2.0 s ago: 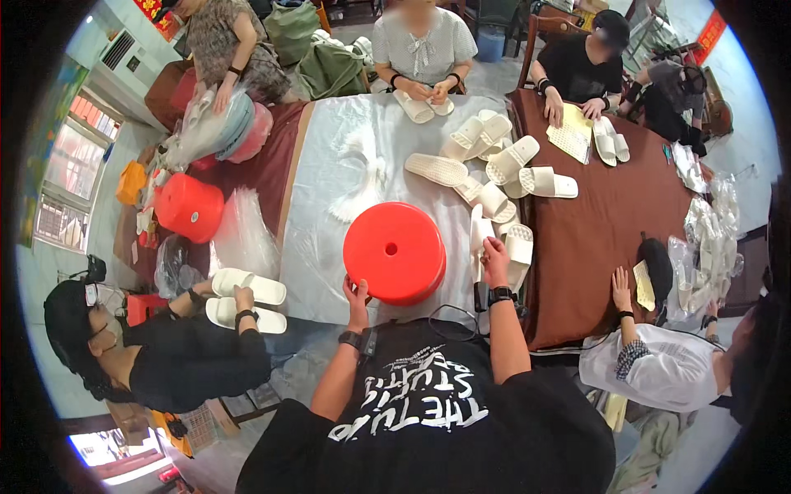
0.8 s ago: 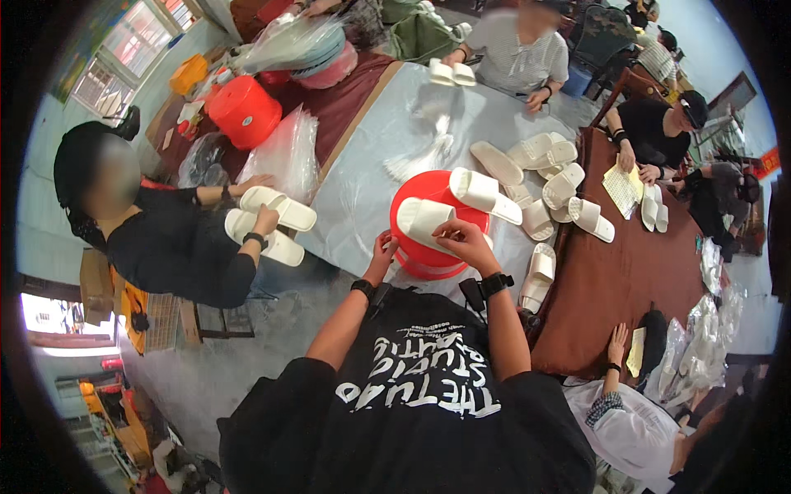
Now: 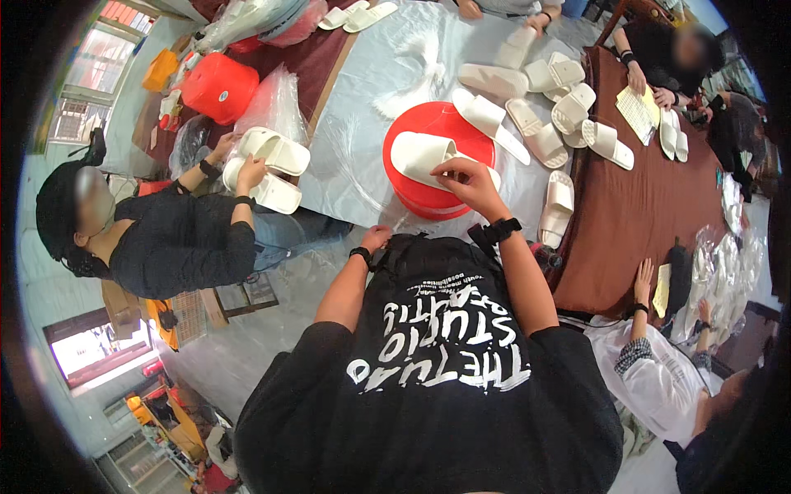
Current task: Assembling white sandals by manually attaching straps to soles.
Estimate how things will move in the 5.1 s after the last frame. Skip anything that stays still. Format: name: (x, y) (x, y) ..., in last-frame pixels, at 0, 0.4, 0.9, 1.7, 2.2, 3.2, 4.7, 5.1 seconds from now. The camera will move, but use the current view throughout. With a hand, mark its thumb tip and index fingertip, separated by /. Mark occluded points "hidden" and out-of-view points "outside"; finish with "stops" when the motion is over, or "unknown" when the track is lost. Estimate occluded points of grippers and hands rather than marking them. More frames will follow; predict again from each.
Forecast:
left hand: (390, 228)/(389, 228) (396, 221)/(390, 220) (404, 221)/(399, 230) (393, 226)/(394, 229) (391, 225)/(392, 226) (373, 170)/(383, 180) (465, 175)/(463, 186) (492, 205)/(490, 208)

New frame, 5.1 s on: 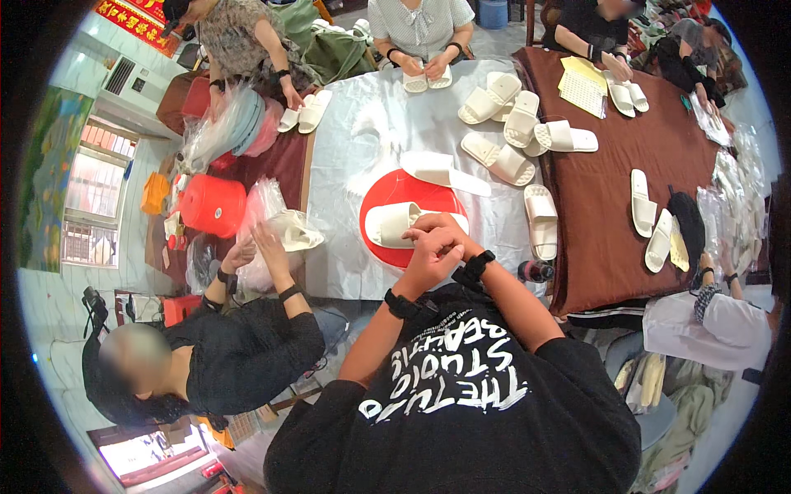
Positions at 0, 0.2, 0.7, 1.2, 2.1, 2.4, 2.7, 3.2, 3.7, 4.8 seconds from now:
white slide sandal: (400, 225) (402, 225) (404, 225) (406, 225) (394, 230) (405, 225) (404, 226) (403, 227) (405, 226) (420, 230)
left hand: (459, 247)/(460, 250) (465, 253)/(466, 252) (492, 275)/(488, 273) (341, 242)/(355, 255) (396, 277)/(386, 282) (403, 276)/(385, 281) (376, 264)/(368, 258) (376, 275)/(366, 275) (366, 253)/(364, 249) (422, 191)/(415, 177)
right hand: (413, 237)/(411, 237) (412, 235)/(412, 237) (412, 236)/(410, 236) (415, 232)/(413, 234) (407, 238)/(405, 238) (418, 235)/(417, 236) (415, 236)/(414, 237) (414, 234)/(414, 236) (419, 227)/(420, 234) (434, 218)/(433, 230)

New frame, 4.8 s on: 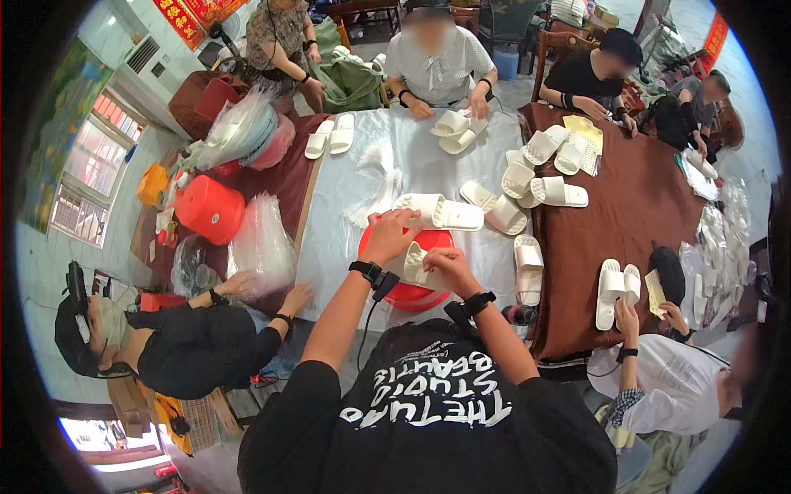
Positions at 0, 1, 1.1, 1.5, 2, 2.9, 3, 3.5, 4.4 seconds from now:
white slide sandal: (439, 212) (426, 206) (430, 212) (439, 225) (437, 225) (430, 227) (431, 226) (430, 226) (425, 230)
left hand: (421, 229)/(416, 215) (412, 237)/(410, 220) (408, 235)/(406, 222) (409, 233)/(404, 228) (410, 235)/(407, 221) (400, 232)/(400, 225) (400, 231)/(399, 224) (372, 225)/(365, 221) (382, 262)/(384, 253)
right hand: (430, 256)/(428, 267) (502, 225)/(497, 231) (504, 224)/(499, 230) (504, 228)/(501, 234) (462, 226)/(460, 238) (472, 225)/(467, 226) (474, 224)/(469, 224) (479, 229)/(471, 222) (417, 265)/(414, 258)

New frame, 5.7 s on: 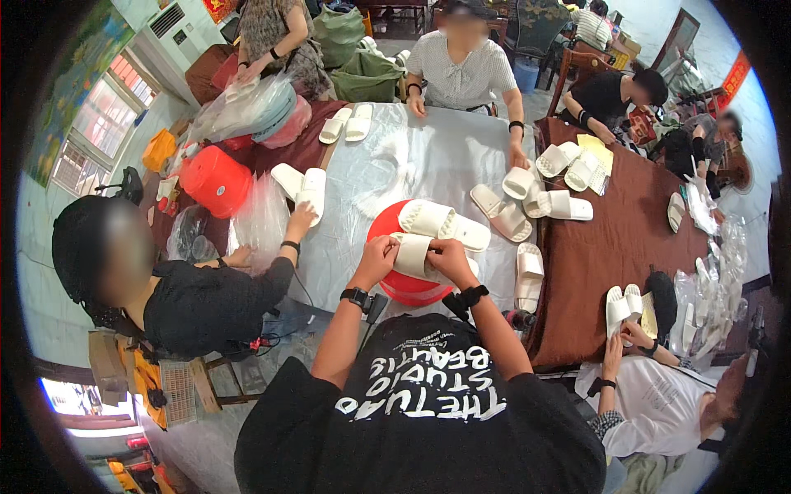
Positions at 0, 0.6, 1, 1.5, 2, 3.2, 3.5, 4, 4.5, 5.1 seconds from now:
left hand: (399, 248)/(397, 245) (390, 240)/(390, 242) (395, 237)/(397, 240) (379, 237)/(388, 235) (383, 234)/(386, 251) (392, 243)/(393, 253) stops
right hand: (427, 253)/(424, 248) (442, 242)/(439, 239) (400, 248)/(399, 239) (402, 245)/(404, 244) (404, 243)/(403, 240) (405, 247)/(403, 241) stops

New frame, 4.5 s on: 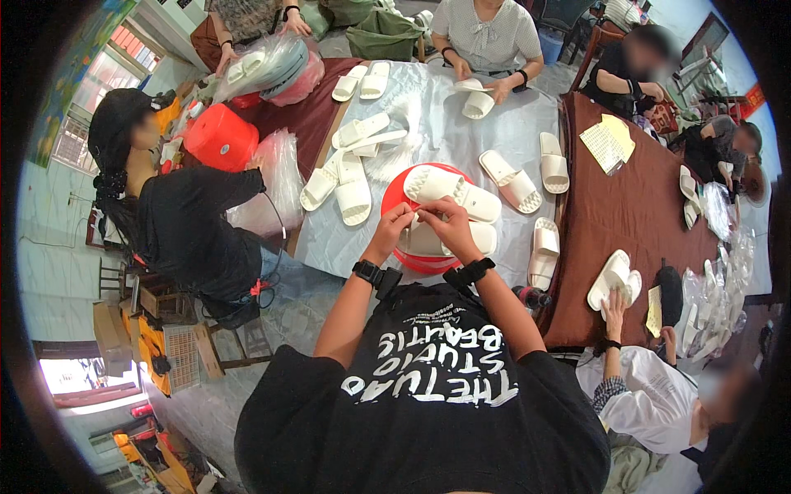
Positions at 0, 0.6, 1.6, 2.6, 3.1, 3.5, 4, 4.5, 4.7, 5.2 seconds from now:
left hand: (411, 213)/(409, 223) (413, 214)/(412, 224) (409, 210)/(412, 215) (413, 209)/(412, 217) (413, 209)/(414, 216) (413, 210)/(415, 214) (405, 204)/(408, 206) (407, 202)/(408, 194) (412, 208)/(403, 194) (396, 206)/(390, 193)
right hand: (422, 216)/(421, 210) (422, 218)/(420, 212) (420, 216)/(423, 209) (421, 216)/(424, 212) (421, 215)/(425, 212) (422, 215)/(425, 213) (433, 214)/(433, 207) (442, 213)/(446, 201) (439, 216)/(444, 202) (434, 222)/(434, 209)

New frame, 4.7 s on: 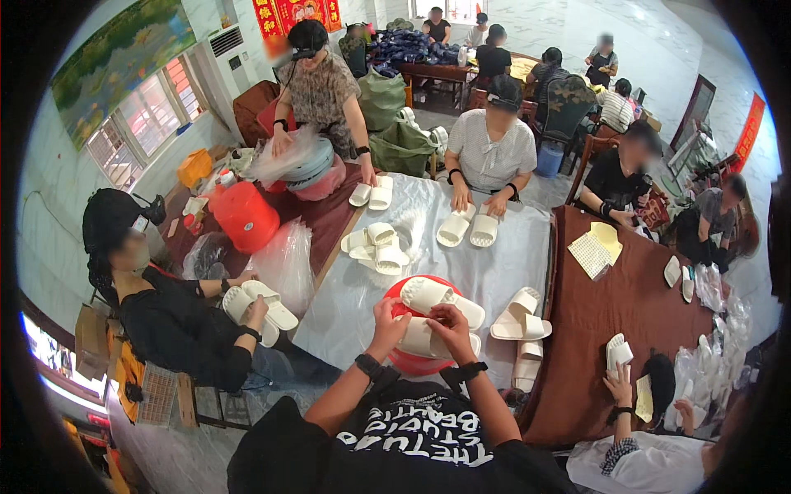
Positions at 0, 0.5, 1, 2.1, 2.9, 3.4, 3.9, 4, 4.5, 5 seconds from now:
white slide sandal: (429, 338) (429, 338) (417, 334) (319, 294) (337, 327) (344, 332) stops
white slide sandal: (442, 301) (442, 301) (429, 301) (323, 260) (330, 309) stops
white slide sandal: (526, 366) (526, 366) (526, 366) (526, 366) (526, 366) (526, 366) (526, 366) (526, 366) (521, 347) (522, 307)
left hand: (406, 313)/(399, 300) (392, 309)/(388, 297) (369, 292)/(370, 277) (309, 248)/(308, 238) (312, 295)/(311, 294) (333, 340)/(325, 337) (352, 382)/(351, 380) (351, 380)/(352, 381) (352, 369)/(355, 371) (355, 367)/(358, 372)
right hand: (429, 321)/(434, 309) (424, 326)/(425, 315) (436, 316)/(436, 311) (440, 317)/(441, 316) (438, 318)/(438, 315) (443, 316)/(443, 313) (517, 338)/(520, 339) (515, 341)/(518, 343) (516, 341)/(519, 340) (530, 317)/(533, 317)

